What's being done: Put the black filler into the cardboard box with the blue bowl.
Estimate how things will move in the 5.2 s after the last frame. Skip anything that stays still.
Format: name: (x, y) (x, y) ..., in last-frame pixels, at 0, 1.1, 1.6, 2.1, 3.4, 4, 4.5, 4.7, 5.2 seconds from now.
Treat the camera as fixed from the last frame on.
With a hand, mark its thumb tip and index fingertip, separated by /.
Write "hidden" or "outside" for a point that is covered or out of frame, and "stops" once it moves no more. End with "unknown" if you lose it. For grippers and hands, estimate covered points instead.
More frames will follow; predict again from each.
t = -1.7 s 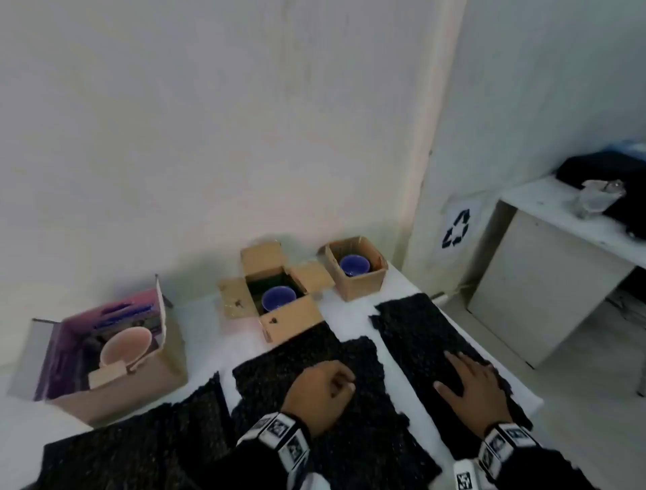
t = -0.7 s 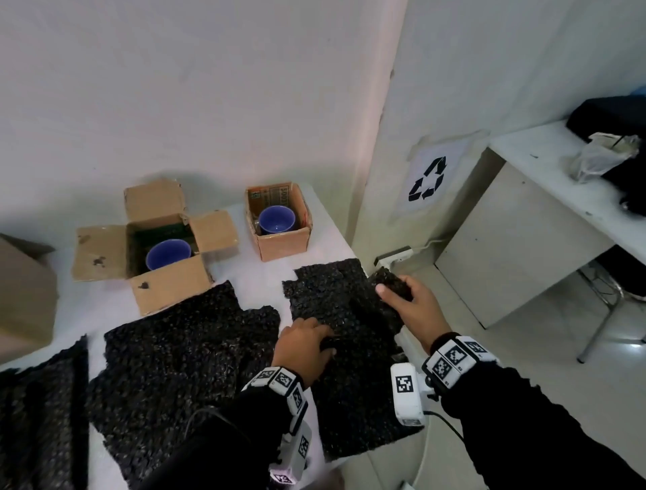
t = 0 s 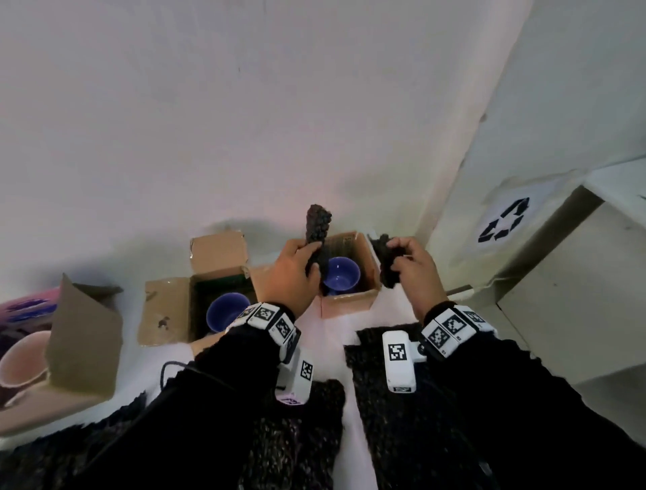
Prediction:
small black filler piece: (386, 259) (336, 253) (347, 248) (346, 247) (346, 247) (346, 247) (346, 247) (346, 247) hidden
small black filler piece: (317, 230) (324, 251) (324, 253) (324, 254) (324, 254) (324, 254) (324, 254) (324, 254) hidden
crumpled black filler strip: hidden hidden hidden (402, 371) (424, 364) (370, 316) (361, 264) (361, 272) (359, 263)
left hand: (319, 264)/(319, 247) (324, 260)/(315, 264) (330, 264)/(321, 267) (387, 384)/(388, 376) (402, 376)/(409, 354) (344, 335)/(351, 318) (346, 294)/(357, 278) (364, 299)/(363, 291) (357, 291)/(350, 300)
right hand: (395, 266)/(389, 249) (344, 260)/(336, 255) (359, 258)/(356, 259) (412, 403)/(415, 393) (439, 363)/(425, 345) (382, 323)/(373, 312) (377, 247)/(361, 250) (367, 265)/(361, 267) (366, 264)/(369, 270)

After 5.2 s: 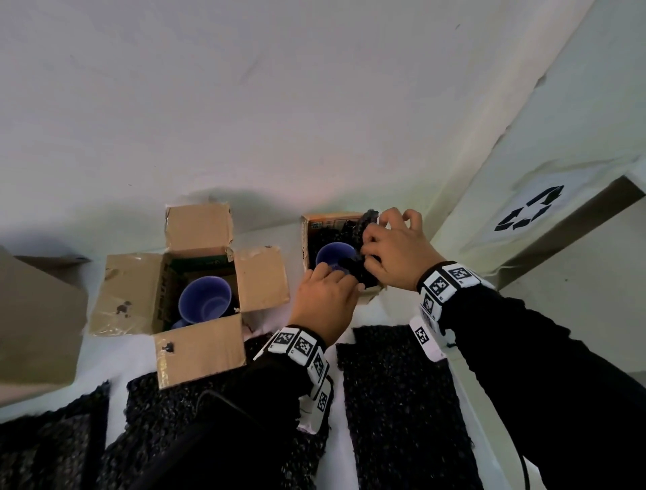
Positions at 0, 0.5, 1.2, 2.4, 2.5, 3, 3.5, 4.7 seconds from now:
folded black filler strip: hidden hidden hidden (407, 386) (407, 386) (433, 409) (381, 356) (348, 286)
left hand: (357, 286)/(347, 295) (348, 281)/(343, 284) (362, 302)/(350, 289) (392, 431)/(393, 381) (393, 433)/(397, 382) (410, 411)/(407, 393) (357, 361)/(346, 345) (331, 280)/(334, 272)
right hand: (369, 256)/(372, 261) (365, 266)/(352, 267) (370, 255)/(364, 247) (415, 467)/(445, 440) (414, 489)/(438, 452) (465, 423)/(457, 408) (408, 383)/(405, 364) (360, 281)/(349, 274)

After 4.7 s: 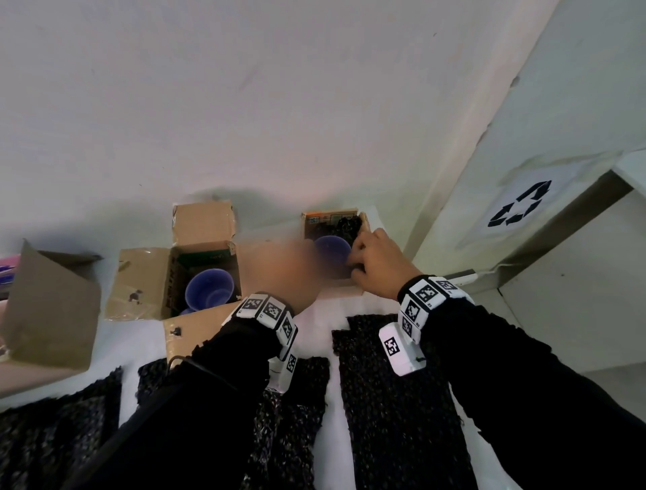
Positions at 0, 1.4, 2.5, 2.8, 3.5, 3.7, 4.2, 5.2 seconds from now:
rolled black filler strip: hidden (373, 339) (388, 370) (402, 372) (359, 322) (343, 305) (324, 245) (320, 224)
left hand: (326, 269)/(329, 262) (300, 295)/(307, 294) (369, 422)/(379, 372) (371, 382)/(376, 368) (319, 333)/(327, 321) (329, 321)/(321, 300) (305, 284)/(313, 269) (323, 278)/(306, 278)
right hand: (354, 270)/(344, 265) (360, 285)/(355, 283) (414, 417)/(410, 406) (435, 386)/(422, 376) (389, 329)/(381, 314) (363, 304)/(362, 301) (343, 226)/(333, 223) (317, 245)/(315, 242)

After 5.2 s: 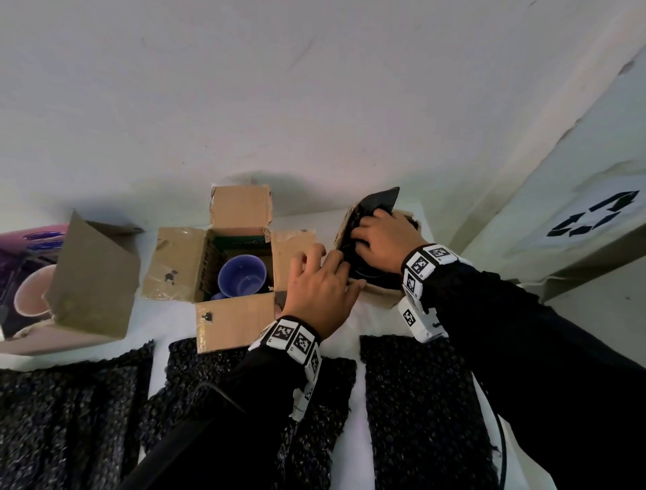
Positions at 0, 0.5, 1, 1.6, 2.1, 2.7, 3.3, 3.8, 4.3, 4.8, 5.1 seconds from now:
rolled black filler strip: (361, 220) (368, 218) (353, 234) (359, 232) stops
left hand: (360, 279)/(341, 276) (353, 275)/(342, 268) (351, 292)/(340, 269) (348, 284)/(351, 269) (338, 280)/(348, 255) (328, 282)/(337, 277) (334, 278)/(344, 272) (329, 279)/(335, 272) (363, 250)/(358, 247) (369, 248)/(356, 242) (371, 262)/(353, 258)
right hand: (355, 242)/(353, 238) (362, 253)/(344, 244) (380, 233)/(365, 212) (381, 249)/(373, 239) (352, 251)/(359, 260) (354, 295)/(359, 283) (362, 287)/(358, 278) (364, 286)/(362, 274) (392, 251)/(399, 236) (403, 254)/(397, 241) (411, 256)/(409, 256)

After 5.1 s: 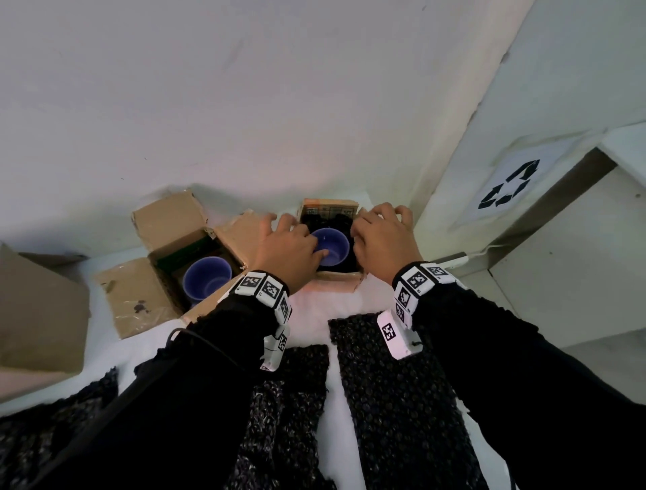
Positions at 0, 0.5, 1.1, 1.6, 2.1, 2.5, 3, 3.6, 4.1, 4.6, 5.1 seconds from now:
small cardboard box with blue bowl: (330, 247) (349, 298) stops
black bubble wrap sheet: (399, 402) (399, 402) (375, 357) (342, 263) (337, 157) (319, 217) (320, 232) (333, 239) (332, 241) (339, 245) (344, 256)
left hand: (327, 249)/(310, 249) (366, 360)/(357, 339) (368, 346)/(350, 324) (338, 253)/(317, 242) (325, 161)/(301, 129) (303, 260)/(305, 259) (321, 265)/(310, 270) (340, 319)/(331, 315) (308, 318)/(321, 315) (315, 253)/(302, 243) (315, 243)/(315, 222)
right hand: (362, 238)/(360, 239) (400, 363)/(407, 332) (409, 360)/(421, 332) (384, 253)/(392, 238) (389, 187)/(387, 153) (352, 272)/(351, 263) (362, 285)/(347, 253) (367, 306)/(366, 297) (382, 314)/(373, 308) (366, 236)/(376, 235) (354, 232)/(365, 217)

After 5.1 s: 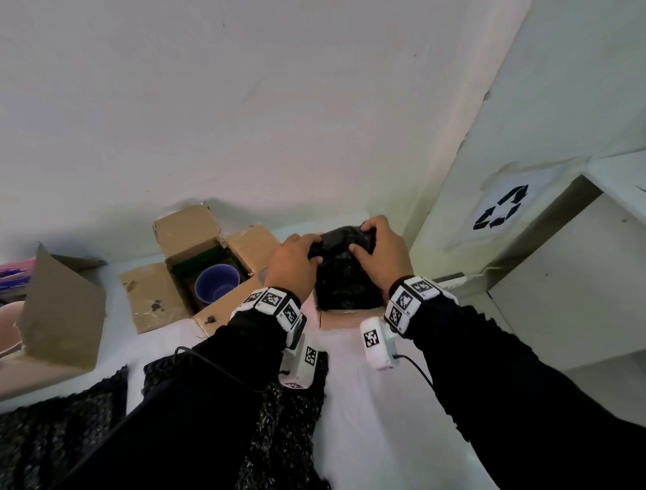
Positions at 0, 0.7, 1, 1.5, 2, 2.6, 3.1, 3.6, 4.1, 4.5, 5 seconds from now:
small cardboard box with blue bowl: (348, 293) (347, 276) (346, 273) (349, 278) (356, 283) (352, 291) (351, 294) (350, 296) (352, 297) (347, 286) (347, 281)
black bubble wrap sheet: (344, 268) (341, 276) (340, 279) (341, 288) (347, 288) (346, 289) (347, 284) (343, 286) stops
left hand: (317, 253)/(318, 234) (326, 273)/(313, 275) (326, 273)/(317, 268) (321, 269)/(324, 272) (334, 293)/(313, 289) (331, 295)/(315, 300) (329, 312)/(326, 302) (306, 323)/(315, 322) (307, 309)/(311, 298) (308, 312)/(311, 295) (316, 312)/(314, 307)
right hand: (353, 244)/(363, 231) (357, 274)/(354, 264) (357, 272)/(353, 265) (355, 278)/(353, 279) (374, 295)/(379, 294) (373, 304)/(381, 305) (345, 327)/(342, 319) (371, 325)/(375, 320) (345, 282)/(340, 286) (338, 289)/(315, 284) (339, 280)/(330, 276)

